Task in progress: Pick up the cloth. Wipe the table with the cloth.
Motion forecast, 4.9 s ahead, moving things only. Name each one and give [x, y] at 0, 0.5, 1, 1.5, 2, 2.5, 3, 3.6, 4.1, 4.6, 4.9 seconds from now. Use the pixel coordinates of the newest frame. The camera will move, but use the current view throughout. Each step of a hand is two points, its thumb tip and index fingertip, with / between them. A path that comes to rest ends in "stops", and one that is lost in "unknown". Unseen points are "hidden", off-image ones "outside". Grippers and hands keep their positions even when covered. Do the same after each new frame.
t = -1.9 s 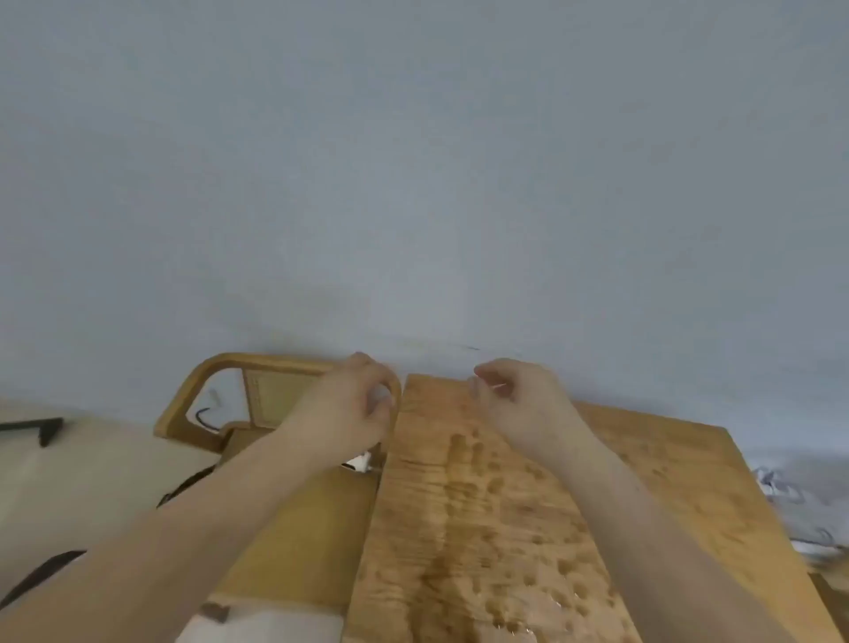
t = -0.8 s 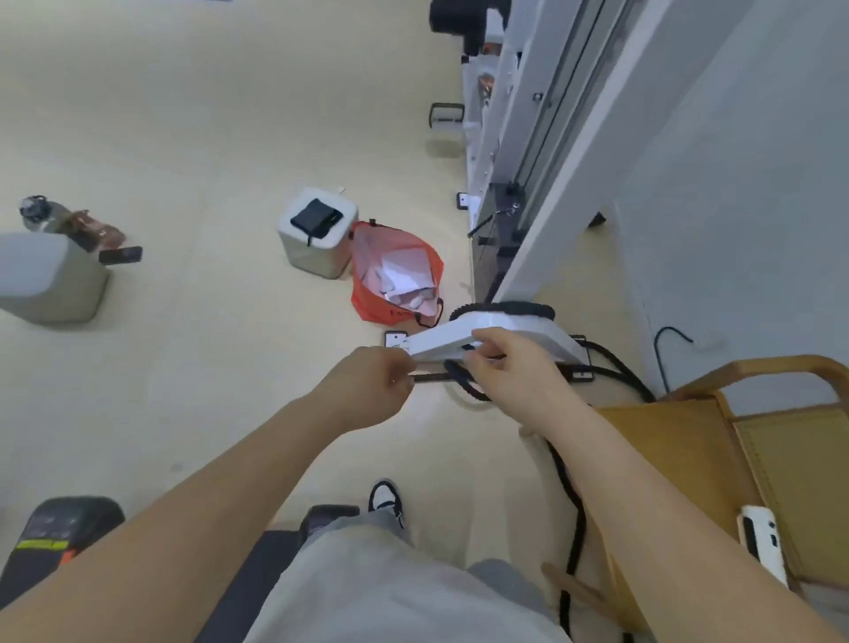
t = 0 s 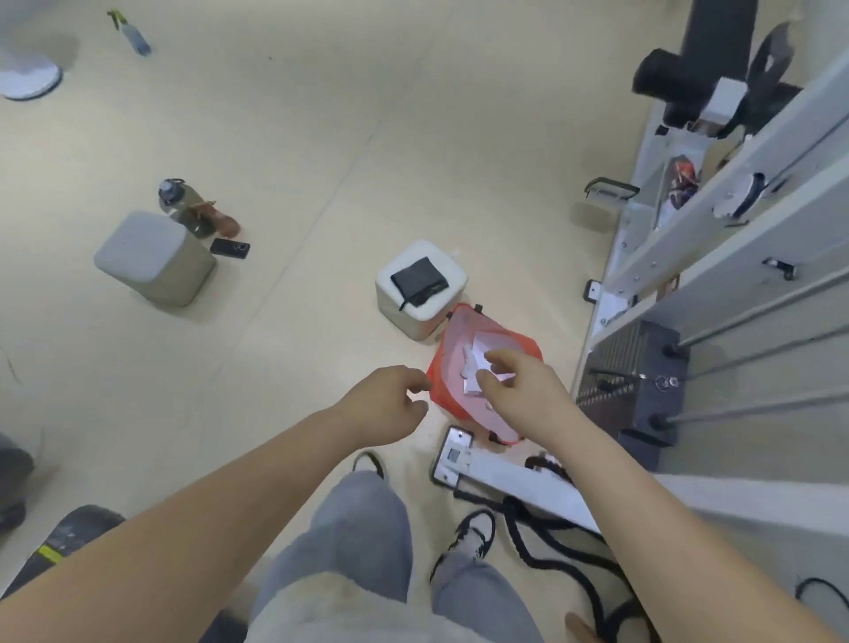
dark gray cloth: [419, 281] [419, 281] [420, 282] [436, 267] [515, 257] [687, 501] outside outside outside outside outside
left hand: [419, 402]/[431, 387] [388, 258]/[394, 256] [398, 267]/[398, 267] [432, 256]/[426, 249] [529, 245]/[523, 227] [747, 492]/[762, 507] outside unknown
right hand: [483, 371]/[483, 352] [411, 231]/[414, 227] [424, 242]/[430, 247] [437, 244]/[435, 252] [526, 203]/[508, 217] [826, 460]/[744, 434] outside unknown

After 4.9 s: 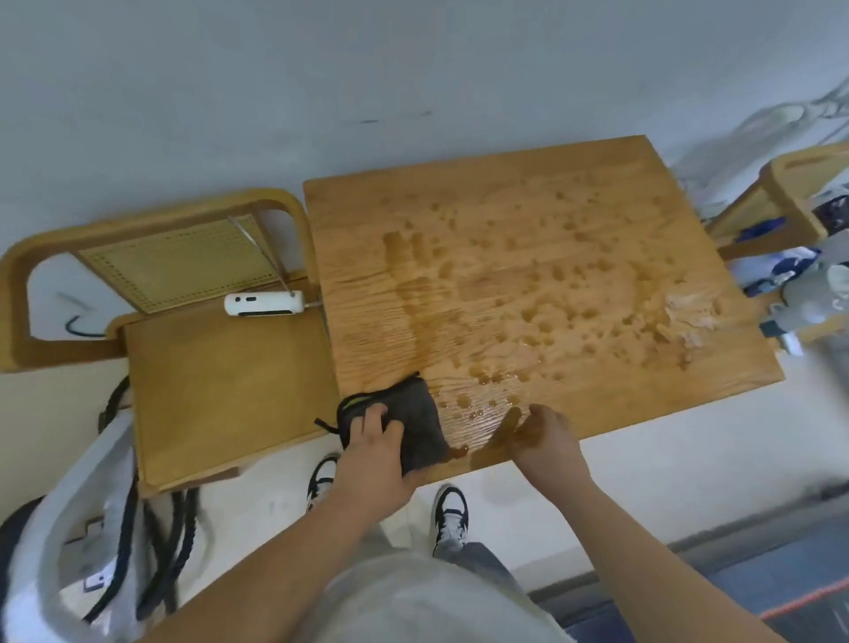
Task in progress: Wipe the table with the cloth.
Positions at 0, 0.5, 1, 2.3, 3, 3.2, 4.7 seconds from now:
dark gray cloth: [398, 424] [435, 438] [392, 423] [513, 341] [525, 351] [490, 383] [416, 374]
left hand: [422, 468]/[398, 433] [468, 462]/[430, 427] [425, 442]/[386, 416] [517, 360]/[514, 326] [517, 367]/[527, 340] [497, 415]/[494, 374] [397, 386]/[425, 363]
right hand: [514, 442]/[528, 413] [540, 442]/[561, 405] [542, 443]/[567, 402] [543, 438]/[562, 397] [544, 436]/[561, 396] [542, 438]/[562, 395] [461, 411]/[465, 352]

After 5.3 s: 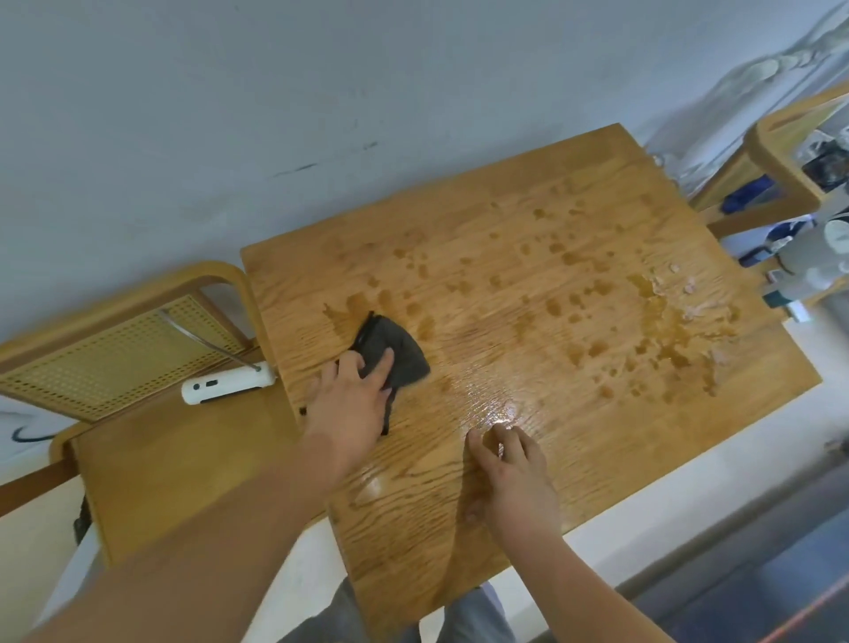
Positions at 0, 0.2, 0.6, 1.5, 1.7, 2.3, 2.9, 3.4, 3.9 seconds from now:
dark gray cloth: [383, 361] [443, 431] [486, 415] [444, 438] [491, 483] [549, 445] [560, 440] [457, 381] [391, 436]
left hand: [384, 383]/[386, 345] [440, 464]/[451, 419] [499, 449]/[491, 406] [467, 460]/[439, 422] [483, 516]/[498, 466] [528, 476]/[523, 439] [473, 494]/[477, 467] [343, 471]/[360, 450] [299, 385]/[284, 321]
right hand: [463, 510]/[469, 426] [467, 514]/[470, 441] [551, 479]/[542, 412] [547, 487]/[545, 416] [548, 487]/[543, 414] [562, 482]/[545, 444] [530, 489]/[538, 441] [439, 405]/[437, 364] [362, 471]/[375, 431]

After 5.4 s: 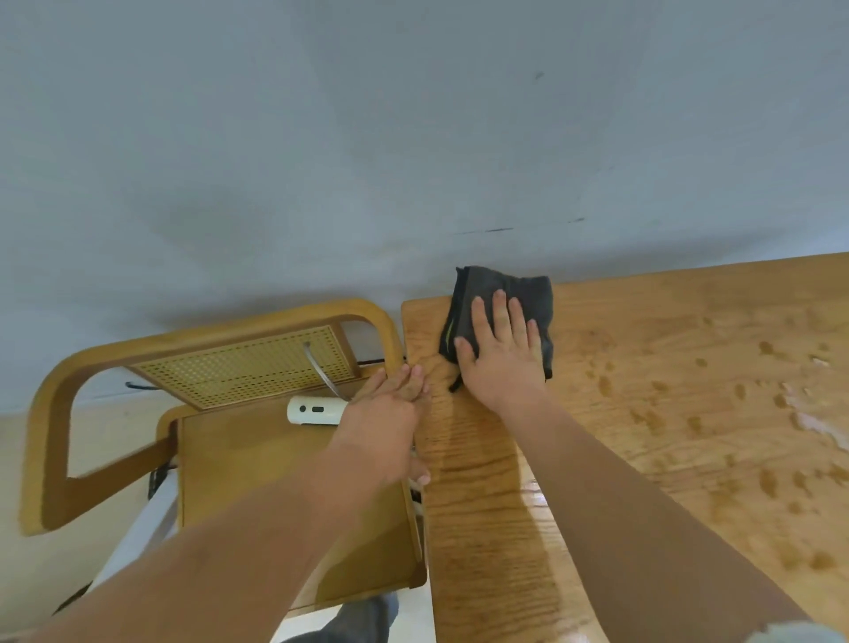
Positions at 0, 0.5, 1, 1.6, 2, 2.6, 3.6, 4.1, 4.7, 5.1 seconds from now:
dark gray cloth: [499, 321] [495, 418] [487, 364] [487, 321] [512, 453] [524, 394] [565, 343] [527, 453] [541, 462] [586, 478]
left hand: [435, 468]/[431, 371] [437, 464]/[432, 368] [436, 471]/[431, 375] [436, 471]/[431, 376] [454, 477]/[430, 372] [453, 481]/[429, 374] [450, 480]/[430, 375] [445, 490]/[425, 377] [448, 487]/[442, 385] [491, 472]/[495, 366]
right hand: [463, 338]/[483, 299] [473, 459]/[476, 406] [460, 400]/[469, 352] [459, 349]/[471, 305] [486, 498]/[494, 440] [495, 432]/[510, 382] [537, 369]/[553, 326] [509, 504]/[510, 445] [509, 498]/[527, 443] [558, 518]/[567, 456]

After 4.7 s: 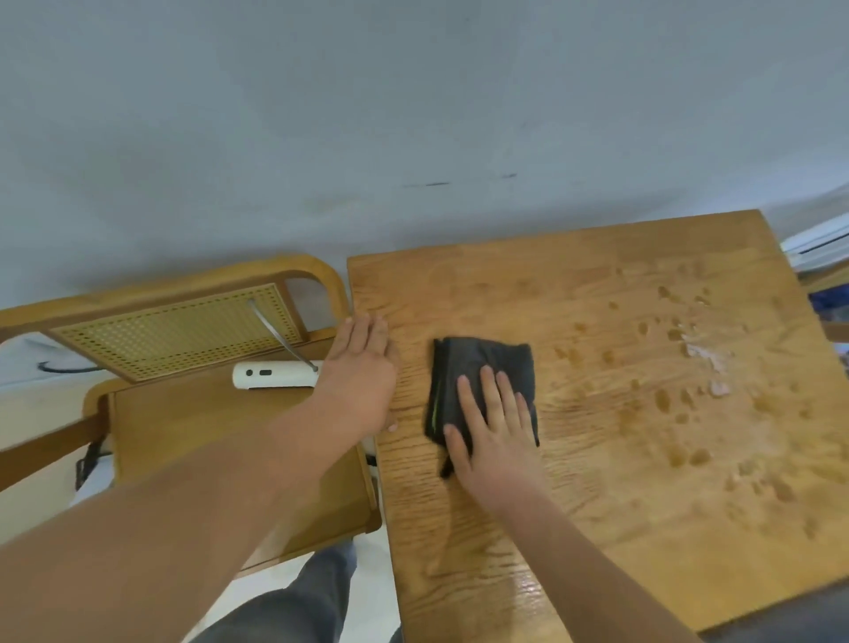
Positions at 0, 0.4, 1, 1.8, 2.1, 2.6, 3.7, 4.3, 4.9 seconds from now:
dark gray cloth: [480, 391] [519, 402] [532, 311] [547, 311] [535, 427] [513, 346] [530, 446] [629, 494] [602, 349]
left hand: [398, 421]/[389, 330] [436, 406]/[438, 312] [433, 411]/[435, 316] [426, 409]/[429, 316] [427, 408]/[431, 314] [426, 405]/[432, 315] [423, 411]/[429, 315] [539, 485]/[515, 368] [536, 481]/[517, 364]
right hand: [452, 425]/[468, 377] [495, 438]/[503, 386] [504, 336]/[517, 296] [520, 340]/[531, 300] [513, 473]/[511, 422] [485, 383]/[486, 343] [502, 488]/[507, 440] [609, 546]/[600, 492] [577, 380]/[576, 339]

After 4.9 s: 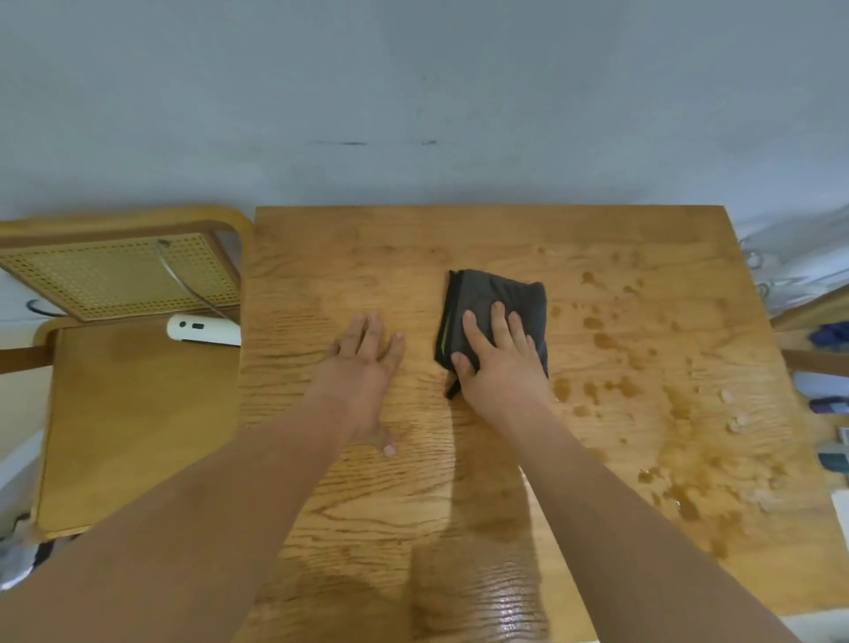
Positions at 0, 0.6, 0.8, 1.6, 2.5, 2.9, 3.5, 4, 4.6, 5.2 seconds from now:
dark gray cloth: [492, 322] [488, 352] [475, 396] [354, 294] [481, 343] [545, 475] [556, 386] [534, 240] [551, 237] [526, 298]
left hand: [395, 449]/[398, 326] [395, 448]/[396, 325] [396, 448]/[397, 324] [279, 361]/[272, 283] [408, 412]/[406, 350] [487, 448]/[479, 381] [473, 390]/[464, 318] [471, 378]/[447, 290] [466, 381]/[441, 290] [477, 378]/[447, 290]
right hand: [459, 352]/[470, 311] [453, 383]/[469, 336] [434, 431]/[450, 380] [318, 327]/[328, 284] [449, 383]/[453, 335] [541, 538]/[519, 481] [537, 428]/[527, 377] [512, 276]/[503, 237] [538, 273]/[526, 237] [504, 337]/[495, 297]

